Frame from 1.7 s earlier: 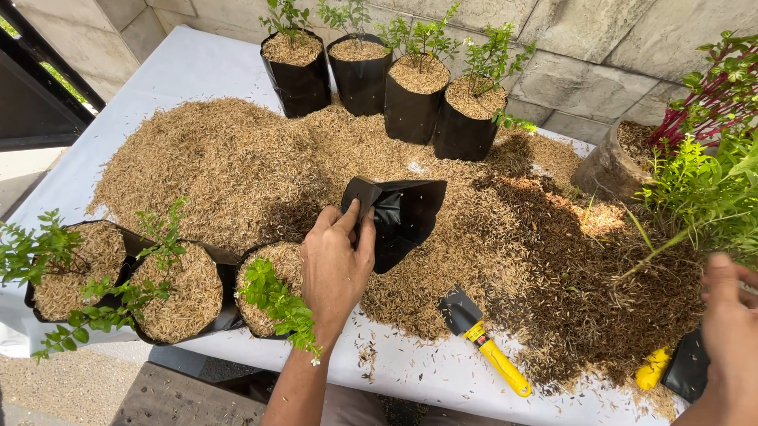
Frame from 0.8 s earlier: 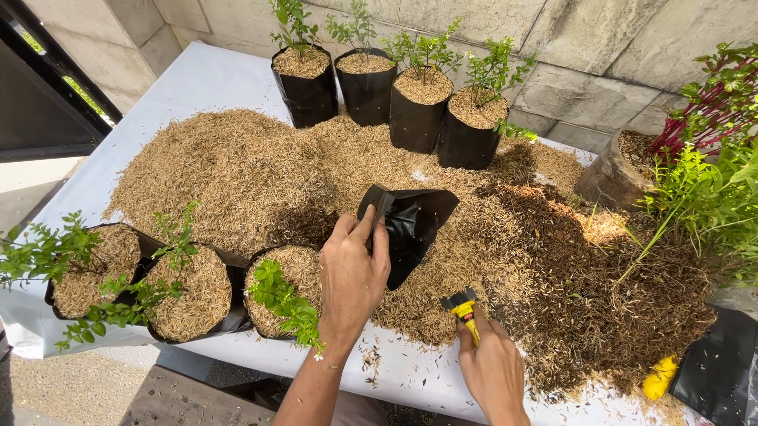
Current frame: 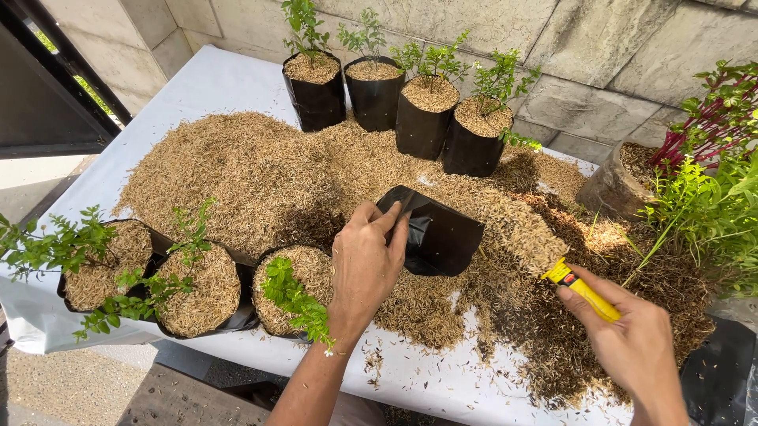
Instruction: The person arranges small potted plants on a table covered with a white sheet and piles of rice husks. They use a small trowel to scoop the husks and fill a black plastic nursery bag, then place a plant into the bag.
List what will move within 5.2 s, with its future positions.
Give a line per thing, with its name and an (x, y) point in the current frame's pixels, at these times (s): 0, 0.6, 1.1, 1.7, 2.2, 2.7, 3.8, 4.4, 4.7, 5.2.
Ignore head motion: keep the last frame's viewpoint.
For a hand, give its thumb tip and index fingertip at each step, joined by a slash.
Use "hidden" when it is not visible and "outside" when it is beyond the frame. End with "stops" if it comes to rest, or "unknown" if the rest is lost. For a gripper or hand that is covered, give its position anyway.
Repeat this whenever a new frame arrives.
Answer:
black plastic nursery bag: (434, 233) (445, 215) (437, 232) (434, 233) (409, 251) (420, 263) (440, 246) (429, 235) (425, 258) (444, 250)
yellow-handled trowel: (557, 271) (533, 274) (562, 279) (484, 353) (438, 283) (502, 275) (503, 283) (555, 284) (558, 338) (485, 333)
left hand: (408, 218)/(395, 201) (442, 207)/(430, 200) (424, 198)/(414, 197) (419, 185)/(410, 180) (420, 191)/(406, 196) (423, 202)/(399, 218) (440, 209)/(420, 220) (403, 221)/(398, 221) (416, 205)/(408, 215) (433, 232)/(425, 204)
right hand: (565, 296)/(575, 265) (547, 290)/(544, 262) (584, 301)/(577, 269) (492, 371)/(494, 343) (435, 298)/(447, 277) (505, 292)/(516, 270) (519, 297)/(513, 283) (572, 313)/(573, 282) (570, 358)/(570, 328) (485, 353)/(495, 326)

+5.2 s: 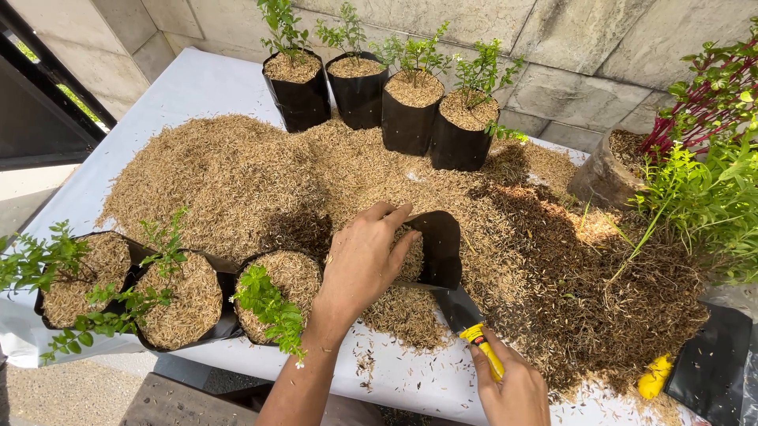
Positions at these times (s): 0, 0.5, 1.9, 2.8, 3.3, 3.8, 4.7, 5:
black plastic nursery bag: (429, 250) (428, 268) (428, 244) (405, 248) (399, 269) (391, 270) (401, 265) (405, 260)
yellow-handled trowel: (473, 333) hidden (505, 255) (488, 325) (461, 293) (418, 226) stops
left hand: (417, 232)/(408, 204) (394, 244)/(391, 239) (392, 261)/(403, 219) (377, 276)/(373, 295) (383, 301)/(375, 312) (366, 308)/(360, 322) (379, 265)/(374, 285) (378, 270)/(373, 284)
right hand: (478, 351)/(487, 323) (450, 305)/(454, 312) (530, 280)/(522, 244) (499, 344)/(503, 318) (471, 311)/(475, 287) (450, 261)/(443, 258) (435, 275)/(435, 278) (464, 251)/(468, 244)

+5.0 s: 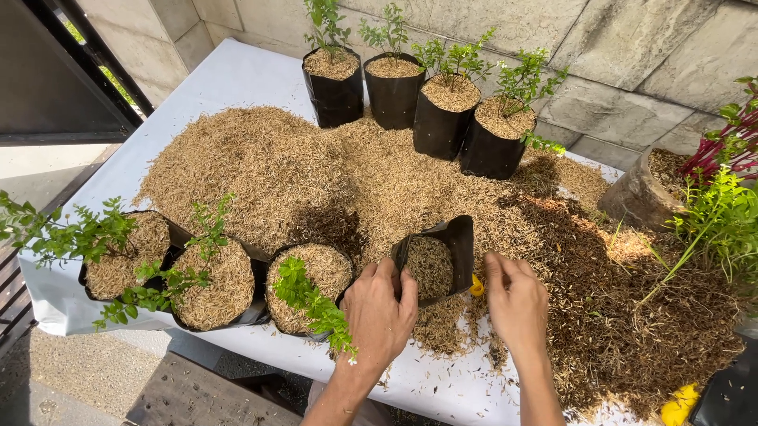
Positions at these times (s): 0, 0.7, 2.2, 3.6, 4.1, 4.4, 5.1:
black plastic nursery bag: (434, 263) (436, 260) (453, 267) (458, 277) (454, 279) (458, 280) (428, 271)
yellow-handled trowel: (475, 285) (480, 247) (526, 330) (529, 246) (546, 290) (548, 287) (543, 314)
left hand: (407, 270)/(398, 283) (406, 274)/(422, 264) (407, 255)/(457, 224) (425, 291)/(430, 245) (432, 287)/(428, 232) (413, 291)/(434, 231) (370, 262)/(421, 217)
right hand: (491, 259)/(494, 252) (481, 263)/(486, 239) (556, 356)/(557, 331) (550, 274)/(553, 246) (590, 325)/(573, 278) (589, 329)/(583, 278) (569, 341)/(567, 315)

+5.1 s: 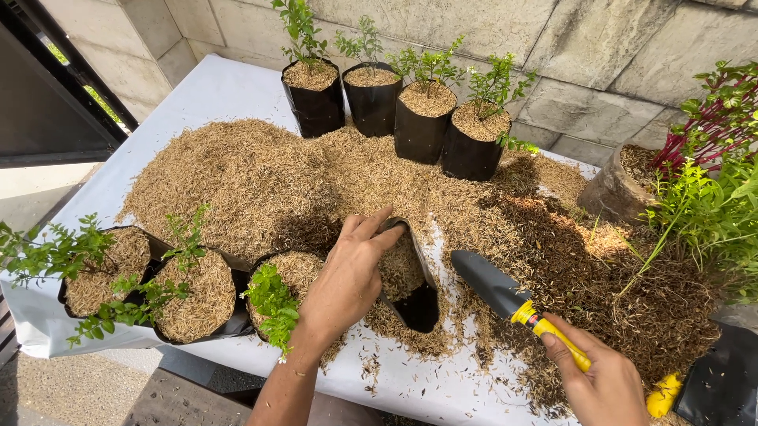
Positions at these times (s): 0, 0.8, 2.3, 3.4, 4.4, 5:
yellow-handled trowel: (523, 312) (436, 262) (462, 294) (438, 269) (502, 265) (462, 293)
left hand: (350, 268)/(398, 221) (383, 274)/(386, 242) (385, 288)/(375, 217) (384, 314)/(377, 248) (383, 284)/(369, 216) (367, 294)/(368, 212)
right hand: (550, 338)/(548, 312) (445, 300)/(445, 261) (480, 335)/(489, 288) (434, 271)/(424, 276) (540, 295)/(528, 259) (531, 324)/(479, 289)

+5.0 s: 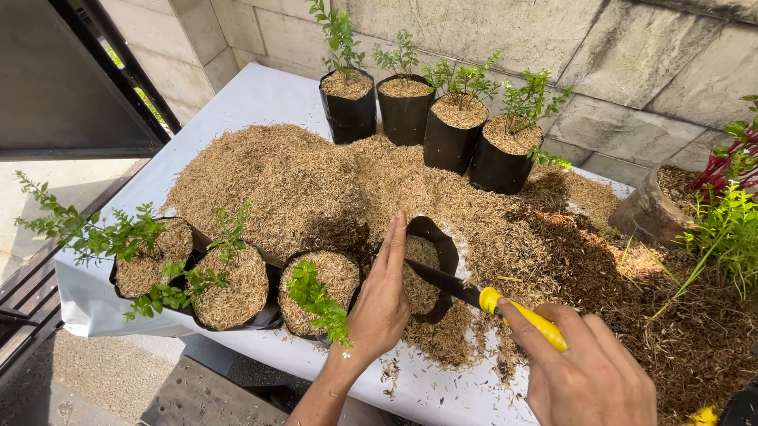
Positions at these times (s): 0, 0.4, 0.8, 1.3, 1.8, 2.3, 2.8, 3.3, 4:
black plastic nursery bag: (426, 270) (427, 269) (418, 269) (437, 264) (461, 274) (466, 284) (459, 284) (466, 284) (457, 289)
yellow-handled trowel: (488, 299) (542, 287) (487, 296) (494, 304) (501, 313) (510, 322) stops
left hand: (391, 295)/(397, 215) (390, 297)/(390, 219) (465, 334)/(360, 267) (441, 298)/(377, 241) (443, 312)/(421, 241) (457, 326)/(438, 258) (451, 327)/(444, 254) (452, 321)/(438, 252) (454, 341)/(435, 241)
right hand: (557, 336)/(505, 297) (570, 317)/(578, 287) (500, 280)/(513, 259) (481, 268)/(494, 277) (501, 307)/(495, 334) (478, 319)/(454, 303) (488, 309)/(456, 294) (522, 278)/(508, 243) (455, 339)/(464, 271)

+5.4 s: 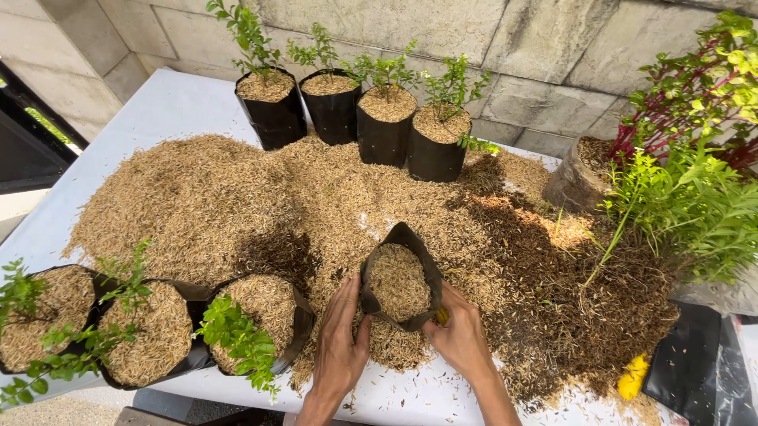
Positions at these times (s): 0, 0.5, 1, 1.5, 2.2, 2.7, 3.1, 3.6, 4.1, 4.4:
bushy green plant with root ball: (687, 215) (687, 215) (688, 236) (623, 225) (587, 218) (637, 206) (620, 217) (608, 214) (594, 217) (594, 219)
left hand: (367, 317)/(353, 278) (398, 359)/(385, 345) (561, 343)/(570, 311) (583, 266)/(567, 255) (592, 262)/(533, 234) (629, 261)/(544, 198) (581, 285)/(566, 239) (586, 269)/(568, 236) (574, 260)/(551, 237) (581, 266)/(552, 240)
right hand: (430, 317)/(423, 312) (566, 270)/(589, 274) (625, 271)/(658, 278) (584, 298)/(588, 279) (610, 297)/(614, 286) (581, 275)/(603, 253) (609, 289)/(611, 272) (587, 285)/(601, 273) (599, 284)/(604, 277) (571, 284)/(591, 279)

